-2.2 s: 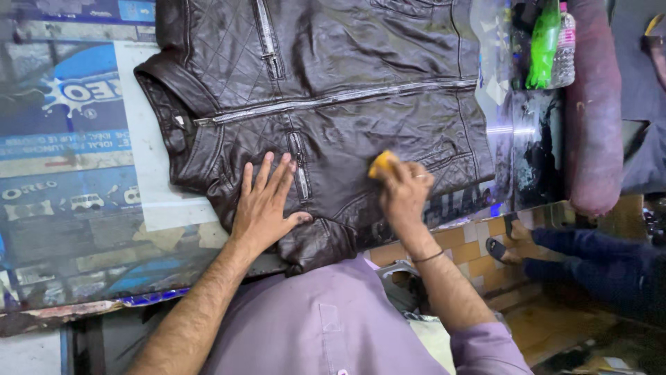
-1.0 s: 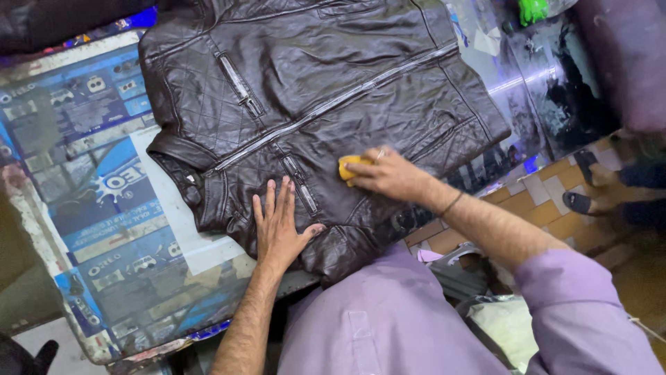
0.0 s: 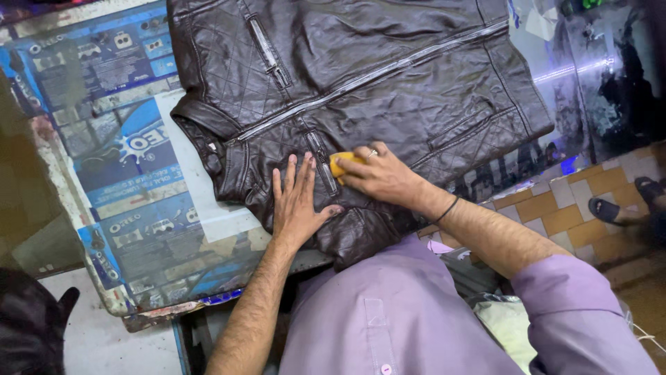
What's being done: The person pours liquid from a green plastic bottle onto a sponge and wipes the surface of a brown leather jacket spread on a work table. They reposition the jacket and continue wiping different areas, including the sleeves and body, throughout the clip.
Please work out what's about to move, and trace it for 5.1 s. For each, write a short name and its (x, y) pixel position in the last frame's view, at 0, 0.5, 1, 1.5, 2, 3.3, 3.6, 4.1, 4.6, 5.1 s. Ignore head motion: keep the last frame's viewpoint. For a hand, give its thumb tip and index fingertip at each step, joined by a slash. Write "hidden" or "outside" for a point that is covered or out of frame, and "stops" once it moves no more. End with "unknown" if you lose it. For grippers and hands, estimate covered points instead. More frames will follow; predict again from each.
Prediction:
yellow sponge: (342, 164) (356, 176) (305, 137) (322, 152) (430, 154) (481, 113) (460, 128) (514, 111) (443, 131) (447, 136)
left hand: (341, 210)/(310, 158) (344, 208)/(313, 159) (339, 210)/(293, 162) (341, 210)/(297, 160) (340, 214)/(297, 163) (426, 181)/(414, 122) (428, 176)/(420, 123) (438, 116)/(445, 80) (445, 116)/(444, 77) (451, 106)/(451, 78)
right hand: (358, 179)/(343, 173) (377, 189)/(359, 184) (318, 152)/(308, 147) (332, 170)/(324, 163) (427, 179)/(418, 166) (465, 136)/(466, 120) (458, 146)/(456, 134) (502, 124)/(510, 109) (446, 139)/(446, 128) (448, 146)/(446, 134)

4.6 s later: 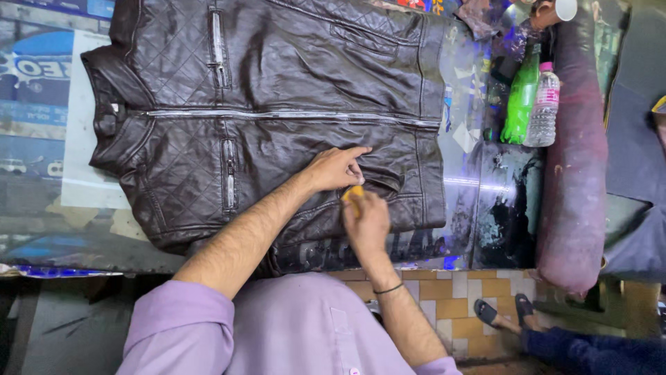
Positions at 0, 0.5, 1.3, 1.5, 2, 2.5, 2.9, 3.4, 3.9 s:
yellow sponge: (355, 196) (357, 201) (405, 209) (406, 211) (378, 203) (360, 210) (371, 196) (384, 190) (389, 190)
left hand: (360, 184)/(372, 150) (367, 177)/(377, 154) (367, 199)/(370, 183) (372, 188)/(369, 184) (373, 189)/(372, 183) (369, 188)/(365, 184) (366, 185)/(381, 156) (357, 183)/(373, 148) (348, 179)/(372, 147)
right hand: (354, 204)/(358, 194) (355, 211)/(357, 199) (392, 217)/(406, 207) (390, 216)/(400, 206) (373, 207)/(379, 197) (358, 214)/(363, 202) (372, 206)/(373, 193) (367, 197)/(371, 189) (376, 199)/(381, 188)

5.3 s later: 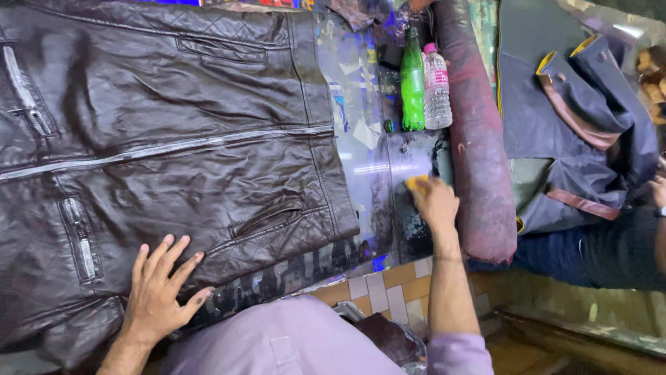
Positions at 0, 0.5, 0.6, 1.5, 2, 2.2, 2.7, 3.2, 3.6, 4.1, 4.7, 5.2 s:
yellow sponge: (417, 183) (422, 189) (422, 186) (166, 212) (22, 206) (25, 165) (85, 170) (9, 194) outside (88, 176) (5, 241) (26, 252)
brown leather jacket: (156, 151) (156, 151) (156, 151) (169, 144) (150, 153) (145, 151) (138, 145) (131, 152) (130, 152) (115, 151) (104, 155) (104, 155)
left hand: (210, 291)/(199, 254) (220, 273)/(210, 241) (216, 270)/(208, 243) outside outside outside outside outside outside outside (53, 308)/outside (53, 307)/outside
right hand: (413, 189)/(419, 181) (413, 191)/(417, 182) (414, 187)/(422, 176) (179, 210)/(175, 183) (57, 219)/(19, 210) (41, 207)/(13, 191) (97, 202)/(78, 190) (45, 209)/(12, 206) outside (112, 217)/(84, 203) (42, 257)/(9, 256) (58, 267)/(31, 265)

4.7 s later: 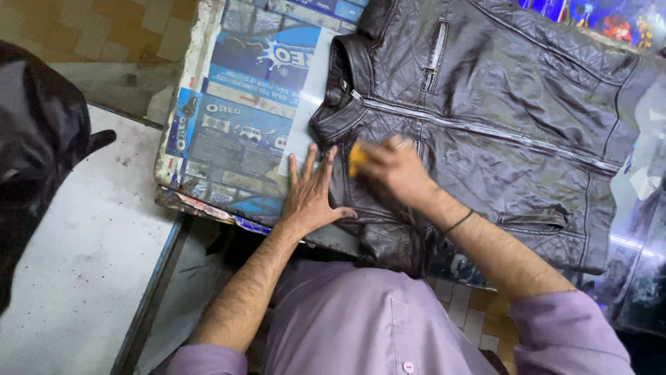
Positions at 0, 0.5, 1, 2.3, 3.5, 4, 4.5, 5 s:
yellow sponge: (358, 159) (362, 172) (427, 181) (405, 194) (398, 121) (623, 216) (637, 224) (653, 208)
left hand: (355, 217)/(328, 147) (352, 216)/(331, 146) (374, 221)/(354, 201) (363, 222)/(342, 192) (330, 125)/(322, 115) (330, 139)/(320, 132) (327, 124)/(327, 131) (329, 124)/(311, 122)
right hand: (371, 180)/(356, 170) (374, 191)/(361, 182) (423, 204)/(424, 190) (407, 220)/(402, 203) (394, 142)/(399, 129) (652, 218)/(653, 206) (645, 210)/outside outside

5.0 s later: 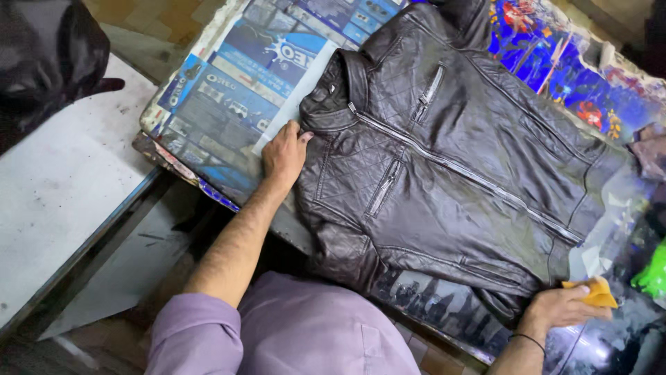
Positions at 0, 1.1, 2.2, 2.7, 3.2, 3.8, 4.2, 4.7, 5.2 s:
yellow sponge: (593, 293) hidden (349, 178) (323, 142) (331, 138) (315, 166) (310, 173) (367, 166) (316, 139)
brown leather jacket: (447, 167) (435, 172) (424, 165) (423, 162) (421, 162) (423, 168) (419, 163) (427, 169) (426, 165)
left hand: (313, 130)/(297, 123) (327, 199)/(308, 163) (320, 135)/(309, 125) (323, 128)/(311, 120) (320, 125)/(309, 114) (322, 126)/(311, 114) (319, 124)/(309, 108) (318, 201)/(319, 199) (335, 205)/(323, 209)

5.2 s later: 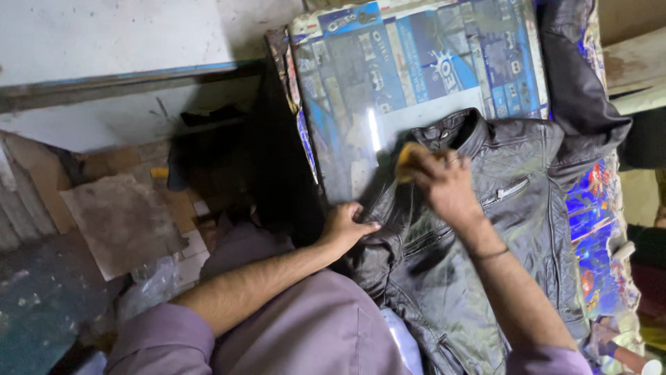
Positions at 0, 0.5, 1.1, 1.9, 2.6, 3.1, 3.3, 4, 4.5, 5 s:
yellow sponge: (411, 161) (405, 175) (393, 189) (382, 189) (432, 192) (375, 215) (373, 198) (383, 194) (379, 174) (416, 179)
brown leather jacket: (484, 250) (482, 256) (481, 256) (479, 254) (483, 259) (484, 252) (481, 252) (478, 260) (474, 263) (483, 262)
left hand: (383, 223)/(368, 218) (379, 223)/(377, 214) (371, 217)/(379, 206) (367, 223)/(370, 202) (387, 164)/(383, 140) (422, 145)/(423, 137) (421, 144)/(422, 135) (353, 227)/(362, 179) (347, 228)/(362, 189) (393, 153)/(397, 131)
right hand: (412, 193)/(397, 178) (411, 200)/(397, 185) (391, 221)/(379, 204) (395, 209)/(389, 192) (428, 204)/(438, 189) (379, 223)/(382, 207) (374, 210)/(375, 196) (390, 222)/(382, 199) (400, 192)/(392, 170) (399, 199)/(409, 181)

